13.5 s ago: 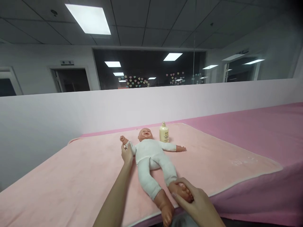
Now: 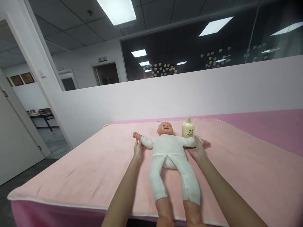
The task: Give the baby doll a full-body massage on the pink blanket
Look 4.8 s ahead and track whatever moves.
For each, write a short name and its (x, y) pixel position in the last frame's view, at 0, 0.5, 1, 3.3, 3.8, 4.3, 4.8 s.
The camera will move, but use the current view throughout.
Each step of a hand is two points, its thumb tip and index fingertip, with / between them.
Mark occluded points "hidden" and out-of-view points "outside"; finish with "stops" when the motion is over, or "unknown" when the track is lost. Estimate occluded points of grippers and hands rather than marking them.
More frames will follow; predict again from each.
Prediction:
left hand: (142, 138)/(140, 136) (141, 142)/(138, 138) (142, 143)/(140, 138) (137, 142)/(131, 144) (137, 143)/(133, 144) stops
right hand: (193, 136)/(188, 134) (191, 137)/(189, 135) (192, 137)/(190, 135) (197, 139)/(202, 139) (197, 140)/(202, 140) (197, 139)/(203, 140) (198, 138)/(204, 138)

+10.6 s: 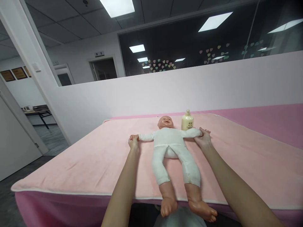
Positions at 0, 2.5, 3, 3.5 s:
left hand: (138, 136)/(135, 138) (140, 136)/(135, 135) (146, 135)/(140, 133) (145, 135)/(139, 133)

